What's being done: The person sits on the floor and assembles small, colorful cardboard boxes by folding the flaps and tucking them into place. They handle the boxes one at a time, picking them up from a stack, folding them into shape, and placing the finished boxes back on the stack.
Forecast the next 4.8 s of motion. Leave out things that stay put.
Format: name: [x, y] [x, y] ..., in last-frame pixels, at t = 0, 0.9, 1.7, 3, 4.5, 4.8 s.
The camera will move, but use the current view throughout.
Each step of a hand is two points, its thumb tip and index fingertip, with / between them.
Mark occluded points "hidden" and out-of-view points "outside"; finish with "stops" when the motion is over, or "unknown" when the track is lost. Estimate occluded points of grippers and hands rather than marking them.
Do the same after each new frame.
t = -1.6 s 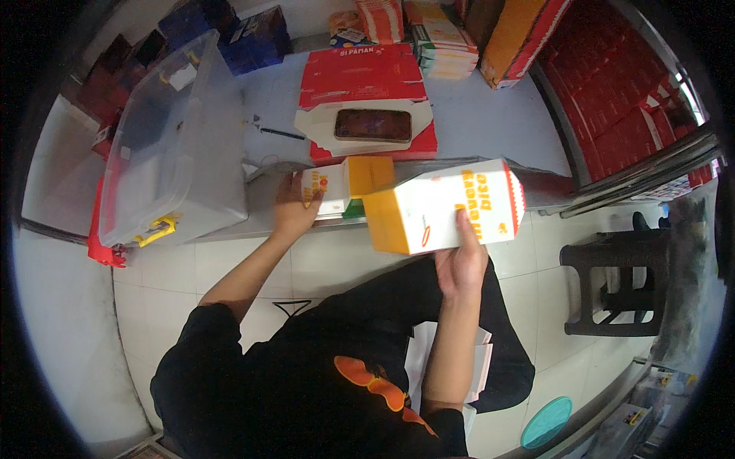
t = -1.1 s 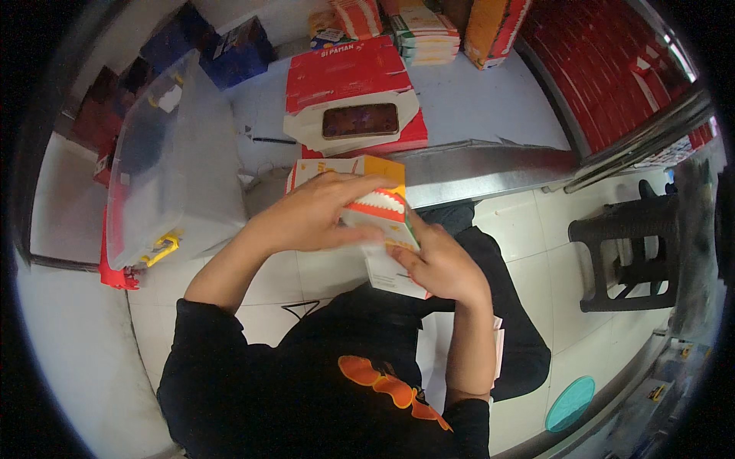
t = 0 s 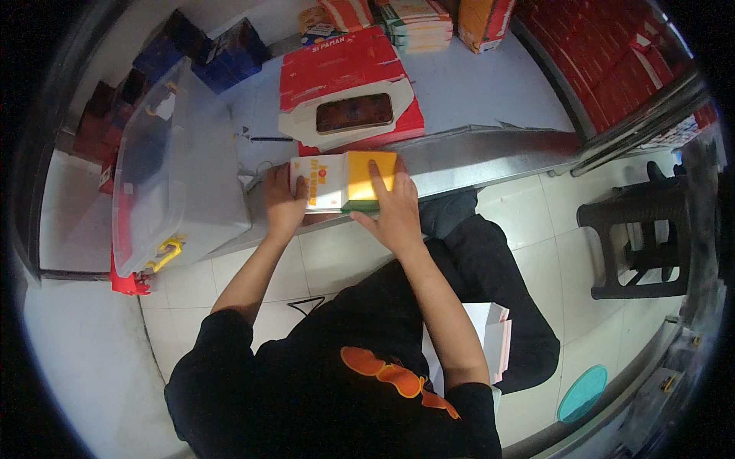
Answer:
white, yellow and green cardboard box: [343, 182] [350, 187] [453, 255] stops
white, yellow and green cardboard box: [465, 347] [465, 347] [462, 364] [560, 284] [525, 174] [518, 177]
left hand: [301, 181]/[289, 165] [315, 189]/[302, 168] [429, 245]/[430, 200] [579, 203]/[561, 200] [560, 211]/[560, 186] [552, 208]/[552, 188]
right hand: [357, 215]/[379, 164] [392, 273]/[414, 244] [434, 353]/[439, 349] [566, 243]/[576, 236] [585, 249]/[588, 241] [576, 242]/[574, 227]

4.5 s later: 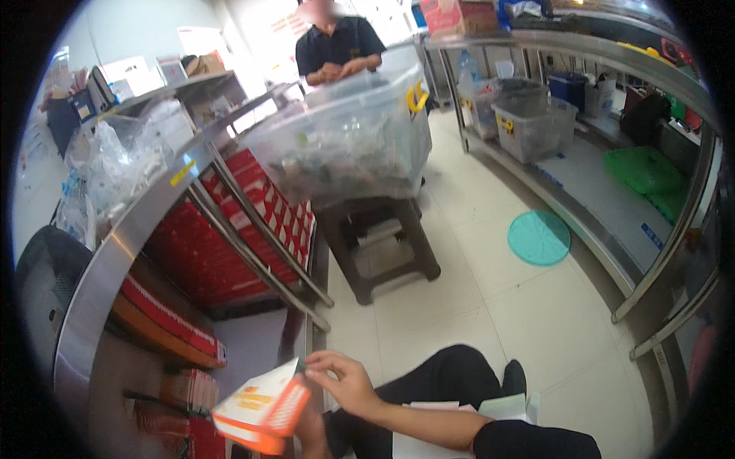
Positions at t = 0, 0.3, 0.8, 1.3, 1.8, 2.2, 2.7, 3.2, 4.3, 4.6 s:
white, yellow and green cardboard box: [264, 406] [269, 408] [268, 404] [267, 373] [332, 430] [355, 432] [343, 430] [334, 440] [300, 418] [292, 412]
left hand: [298, 379]/[286, 372] [296, 385]/[288, 377] [292, 390]/[288, 380] [270, 402]/[268, 378] [315, 420]/[308, 420] [322, 421]/[313, 419] [305, 421]/[308, 418] [284, 418]/[283, 398] [285, 399]/[277, 401] [295, 398]/[293, 398]
right hand: [309, 374]/[308, 368] [310, 377]/[303, 375] [311, 374]/[306, 370] [298, 403]/[293, 375] [314, 392]/[315, 393] [333, 404]/[330, 385] [320, 413]/[321, 410] [307, 422]/[312, 413] [305, 402]/[299, 396] [310, 392]/[303, 384]

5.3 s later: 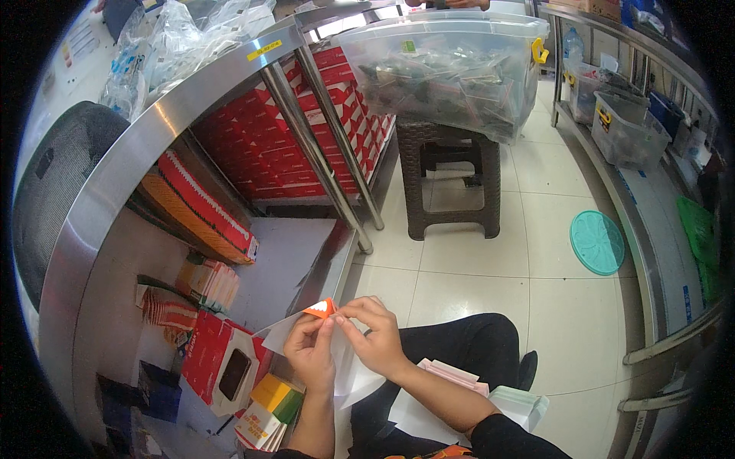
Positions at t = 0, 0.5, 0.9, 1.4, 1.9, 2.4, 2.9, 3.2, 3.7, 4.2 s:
white, yellow and green cardboard box: [322, 347] [290, 311] [335, 344] [346, 352] [355, 324] [341, 307] [323, 300] [320, 298] [306, 300] [326, 305]
left hand: [330, 321]/[326, 322] [284, 319]/[289, 319] [305, 320]/[291, 294] [313, 326]/[317, 335] [336, 335]/[319, 341] [368, 357]/[312, 295] [291, 326]/[269, 299] [329, 339]/[310, 301] [310, 321]/[292, 302] [315, 324]/[305, 305]
right hand: [341, 321]/[339, 313] [325, 339]/[322, 301] [342, 345]/[336, 337] [340, 339]/[341, 336] [332, 344]/[333, 339] [360, 306]/[352, 283] [330, 353]/[323, 344] [336, 343]/[329, 332] [335, 345]/[332, 338] [339, 332]/[343, 329]

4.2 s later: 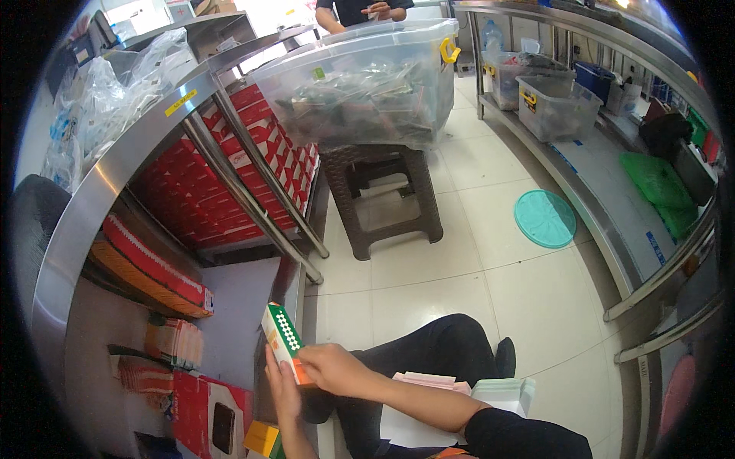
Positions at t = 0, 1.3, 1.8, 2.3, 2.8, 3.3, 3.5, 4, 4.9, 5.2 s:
white, yellow and green cardboard box: [286, 343] [290, 340] [284, 339] [267, 354] [263, 353] [268, 345] [257, 346] [266, 338] [287, 353] [275, 352]
left hand: [281, 363]/[268, 347] [296, 367]/[278, 343] [287, 361]/[268, 340] [278, 369]/[232, 364] [271, 366]/[231, 368] [284, 372]/[237, 360] [259, 363]/[234, 358] [273, 362]/[251, 342] [312, 372]/[270, 350] [284, 374]/[256, 350]
right hand: [304, 367]/[307, 363] [310, 372]/[311, 367] [308, 371]/[308, 366] [292, 388]/[284, 367] [294, 378]/[286, 368] [290, 371]/[286, 370] [294, 368]/[291, 360] [293, 372]/[289, 363] [310, 374]/[304, 368] [314, 361]/[306, 344]

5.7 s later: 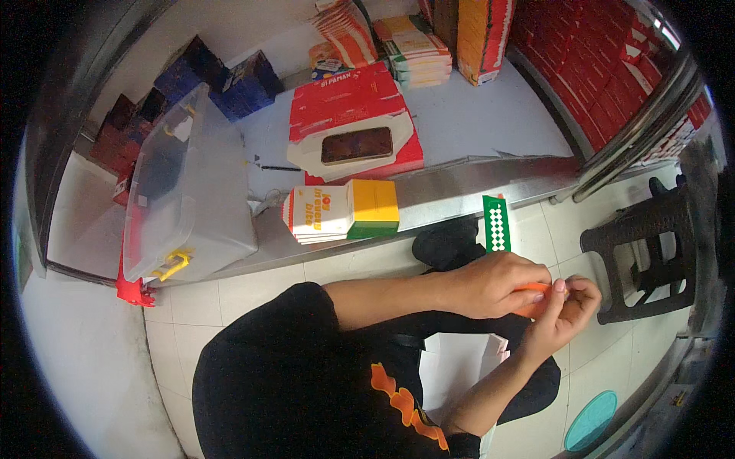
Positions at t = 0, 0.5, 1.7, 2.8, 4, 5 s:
white, yellow and green cardboard box: [511, 262] [487, 265] [486, 263] [556, 243] [340, 204] [361, 220]
left hand: [534, 295]/[541, 287] [527, 250]/[528, 243] [523, 259]/[529, 252] [520, 247]/[529, 215] [321, 212]/[297, 200] [339, 224]/[315, 205]
right hand: [558, 283]/[569, 284] [530, 261]/[540, 243] [532, 264]/[533, 257] [546, 266]/[556, 253] [357, 210]/[388, 170] [376, 211]/[395, 186]

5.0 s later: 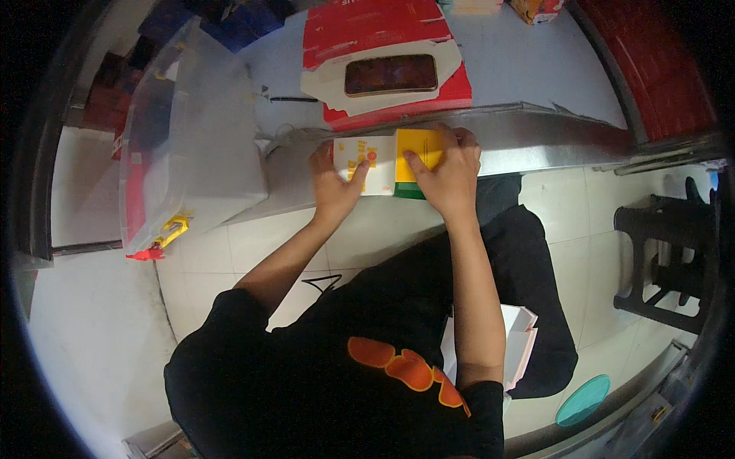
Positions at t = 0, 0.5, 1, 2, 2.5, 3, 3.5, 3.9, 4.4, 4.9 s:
white, yellow and green cardboard box: [390, 163] [391, 156] [389, 145] stops
white, yellow and green cardboard box: [494, 348] [494, 348] [494, 348] [470, 366] [478, 365] [491, 359] [677, 376] [574, 265] [581, 254] [583, 270]
left hand: [364, 166]/[335, 143] [375, 169]/[363, 135] [358, 161]/[356, 136] [500, 283]/[497, 286] [489, 300]/[489, 296] [476, 325]/[503, 294] [488, 325]/[540, 291] [596, 238]/[599, 201] [621, 274]/[622, 266] [607, 315]/[604, 302]
right hand: [412, 156]/[436, 127] [405, 149]/[431, 116] [444, 271]/[467, 249] [439, 343]/[445, 340] [440, 344]/[450, 339] [487, 372]/[484, 371] unknown

